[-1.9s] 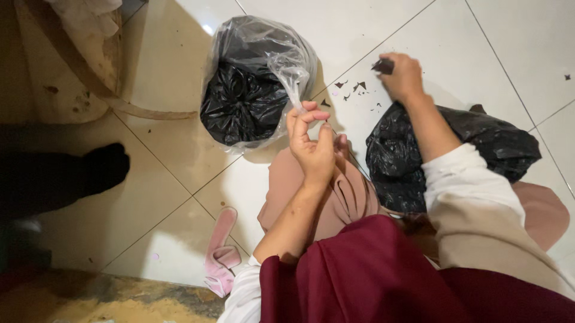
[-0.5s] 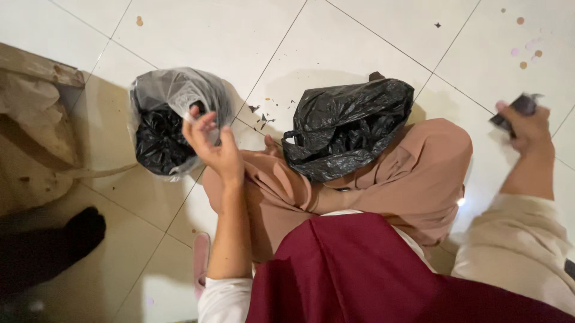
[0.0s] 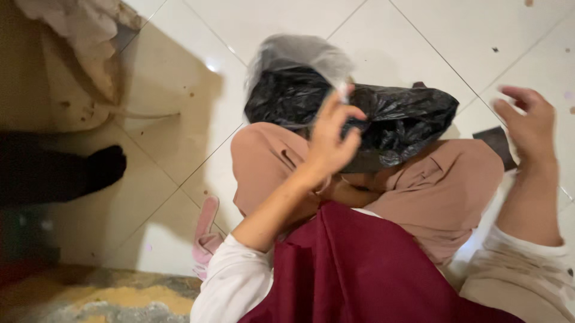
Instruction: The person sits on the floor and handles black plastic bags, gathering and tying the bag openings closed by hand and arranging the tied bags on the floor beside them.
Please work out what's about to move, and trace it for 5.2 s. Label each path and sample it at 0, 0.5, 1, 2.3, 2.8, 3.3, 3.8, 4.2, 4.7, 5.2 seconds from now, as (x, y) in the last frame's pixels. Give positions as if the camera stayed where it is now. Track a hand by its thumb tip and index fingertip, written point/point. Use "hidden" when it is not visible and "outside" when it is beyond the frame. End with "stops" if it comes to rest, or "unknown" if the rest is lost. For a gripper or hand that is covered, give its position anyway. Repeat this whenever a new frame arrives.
clear plastic bag: (296, 76) (310, 71) (312, 68) (327, 74) (316, 65) stops
knotted black plastic bag: (286, 92) (299, 75) (311, 74) (312, 71) (312, 64) stops
black plastic bag with handles: (395, 124) (395, 124) (395, 124) (395, 124) (389, 124) (410, 136) (412, 150) (387, 149) (383, 159) (384, 157)
left hand: (353, 131)/(358, 119) (298, 93)/(306, 89) (291, 47)/(290, 45) (256, 69)/(254, 43) (345, 139)/(347, 134) (299, 142)/(303, 137) (367, 199)/(354, 184) (392, 226)/(415, 185) (355, 162)/(365, 180) (397, 212)/(394, 189)
right hand: (496, 106)/(504, 93) (364, 91)/(350, 84) (364, 83)/(350, 80) (414, 65)/(421, 48) (441, 120)/(442, 97) (514, 149)/(522, 136) (483, 207)/(477, 184) (412, 215)/(414, 200) (405, 225)/(406, 207) (413, 192)/(425, 186)

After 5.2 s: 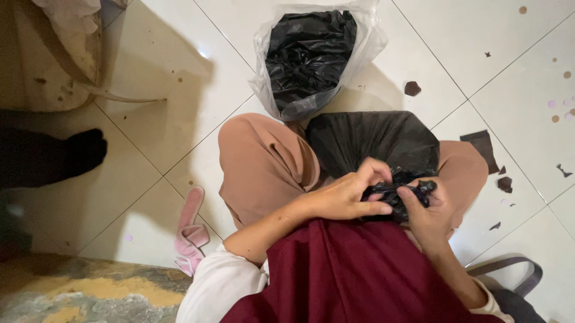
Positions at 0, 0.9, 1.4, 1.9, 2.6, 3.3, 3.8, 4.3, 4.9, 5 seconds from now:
black plastic bag with handles: (376, 154) (361, 146) (360, 144) (362, 143) (351, 154) (375, 117) (385, 97) (393, 103) stops
small dark brown fabric cutout: (412, 89) (412, 89) (412, 89) (412, 89) (412, 89) (446, 96) (497, 186) (469, 174) (423, 196) (419, 194)
small dark brown fabric cutout: (505, 184) (505, 184) (505, 184) (505, 184) (505, 184) (505, 184) (493, 190) (473, 177) (432, 201) (435, 196)
left hand: (386, 210)/(384, 188) (379, 208)/(380, 202) (363, 173)/(360, 178) (358, 195)/(360, 188) (329, 198)/(330, 188) (366, 110)/(367, 106) (373, 122)/(388, 101) (411, 180)/(419, 164) (416, 203)/(411, 186) (412, 206)/(410, 190)
right hand: (401, 191)/(414, 185) (378, 177)/(366, 172) (357, 193)/(366, 188) (365, 170)/(356, 155) (414, 108)/(421, 98) (442, 97)/(447, 93) (488, 185)/(501, 184) (476, 186)/(473, 177) (434, 208)/(429, 193) (422, 199)/(420, 193)

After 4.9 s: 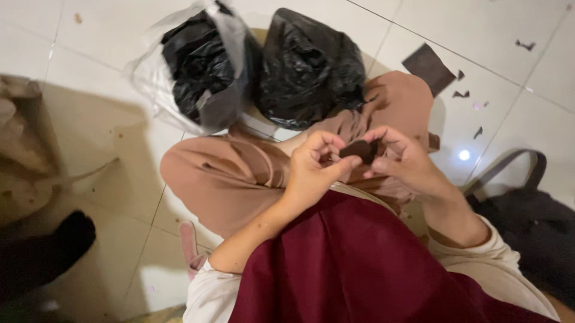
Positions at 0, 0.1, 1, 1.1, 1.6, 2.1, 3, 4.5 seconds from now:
clear plastic bag: (196, 70) (196, 70) (196, 70) (196, 70) (196, 70) (196, 70) (196, 70) (214, 71)
knotted black plastic bag: (200, 68) (200, 68) (200, 68) (200, 68) (200, 68) (200, 68) (200, 68) (218, 60)
small dark brown fabric cutout: (358, 151) (351, 152) (290, 149) (290, 149) (298, 156) (298, 161) (300, 150) hidden
small dark brown fabric cutout: (368, 151) (366, 147) (332, 164) (332, 165) (333, 168) (329, 173) (324, 147) hidden
left hand: (355, 160)/(344, 146) (351, 164)/(343, 151) (294, 170)/(283, 165) (292, 174)/(282, 165) (302, 181)/(288, 172) (290, 176)/(282, 171) (290, 158)/(295, 156) (214, 77)/(217, 67)
right hand: (375, 156)/(368, 143) (359, 153)/(357, 148) (318, 162)/(316, 155) (317, 162)/(317, 155) (319, 164)/(322, 157) (312, 166)/(317, 162) (318, 153)/(322, 149) (264, 100)/(270, 92)

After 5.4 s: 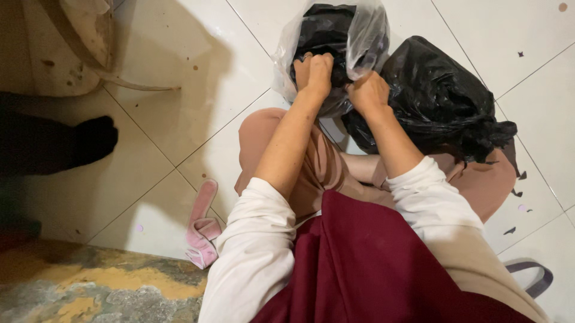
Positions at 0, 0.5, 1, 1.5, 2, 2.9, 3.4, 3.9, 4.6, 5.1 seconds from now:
clear plastic bag: (334, 56) (340, 51) (334, 51) (336, 47) (346, 48) (355, 69) stops
knotted black plastic bag: (327, 47) (344, 43) (337, 42) (335, 45) (345, 43) (346, 59) stops
black plastic bag with handles: (427, 100) (427, 100) (427, 100) (427, 100) (423, 105) (442, 124) (430, 106) (424, 113) (419, 108) (408, 115)
left hand: (323, 69)/(327, 65) (322, 73)/(328, 56) (322, 83)/(334, 65) (342, 59)/(327, 33) (340, 40)/(331, 16) (381, 201)/(387, 200) (422, 179)/(425, 172) (402, 182)/(377, 169) (374, 145)/(367, 139) (368, 169)/(357, 156)
right hand: (347, 86)/(356, 81) (357, 78)/(361, 67) (361, 50)/(369, 29) (355, 53)/(359, 37) (470, 125)/(494, 109) (524, 143)/(519, 126) (453, 150)/(437, 147) (461, 120)/(470, 113) (441, 110)/(450, 107) (381, 137)/(390, 124)

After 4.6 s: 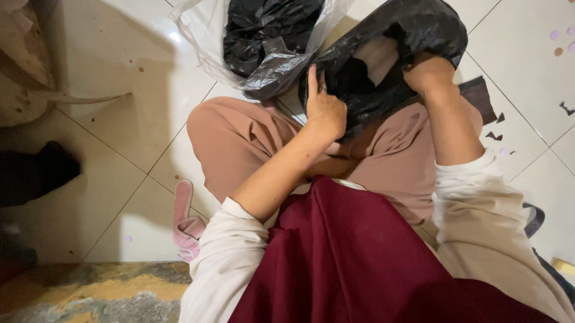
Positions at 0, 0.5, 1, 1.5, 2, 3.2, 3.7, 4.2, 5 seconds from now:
clear plastic bag: (262, 43) (262, 43) (262, 43) (262, 43) (268, 27) (249, 29) stops
knotted black plastic bag: (270, 34) (270, 34) (270, 34) (270, 34) (270, 34) (254, 28) stops
black plastic bag with handles: (382, 67) (371, 77) (378, 76) (378, 75) (353, 79) stops
left hand: (337, 116)/(331, 110) (335, 141)/(324, 130) (350, 111)/(339, 86) (351, 106)/(348, 96) (307, 107)/(310, 85) (269, 46)/(269, 39) (271, 41)/(266, 32) stops
right hand: (405, 65)/(415, 61) (347, 106)/(354, 90) (385, 95)/(386, 92) (388, 97)/(394, 79) (322, 66)/(317, 53) (284, 41)/(282, 33) (280, 32)/(281, 25) (289, 23)/(296, 36) (285, 24)/(282, 21)

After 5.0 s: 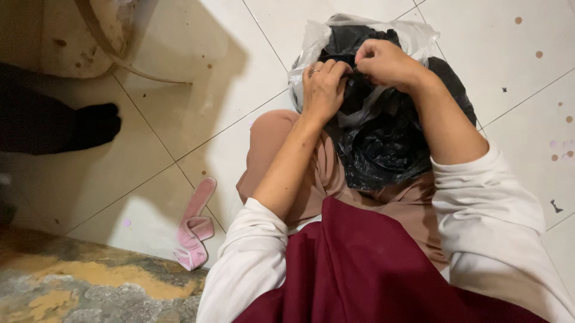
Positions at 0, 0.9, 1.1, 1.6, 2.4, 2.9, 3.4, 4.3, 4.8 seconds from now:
knotted black plastic bag: (358, 65) (352, 64) (354, 63) (354, 71) (354, 85) (356, 79) (349, 77) (358, 65) (355, 63)
left hand: (344, 78)/(348, 72) (341, 76)/(340, 69) (339, 75)/(334, 66) (333, 68)/(325, 68) (323, 124)/(311, 92) (335, 119)/(335, 84) (282, 87)/(278, 77) (373, 97)/(374, 82) (356, 73)/(349, 80)
right hand: (360, 69)/(358, 66) (373, 40)/(370, 43) (355, 76)/(356, 68) (388, 92)/(397, 86) (377, 113)/(392, 67) (366, 97)/(376, 65) (407, 61)/(409, 52) (377, 94)/(371, 86) (367, 77)/(369, 68)

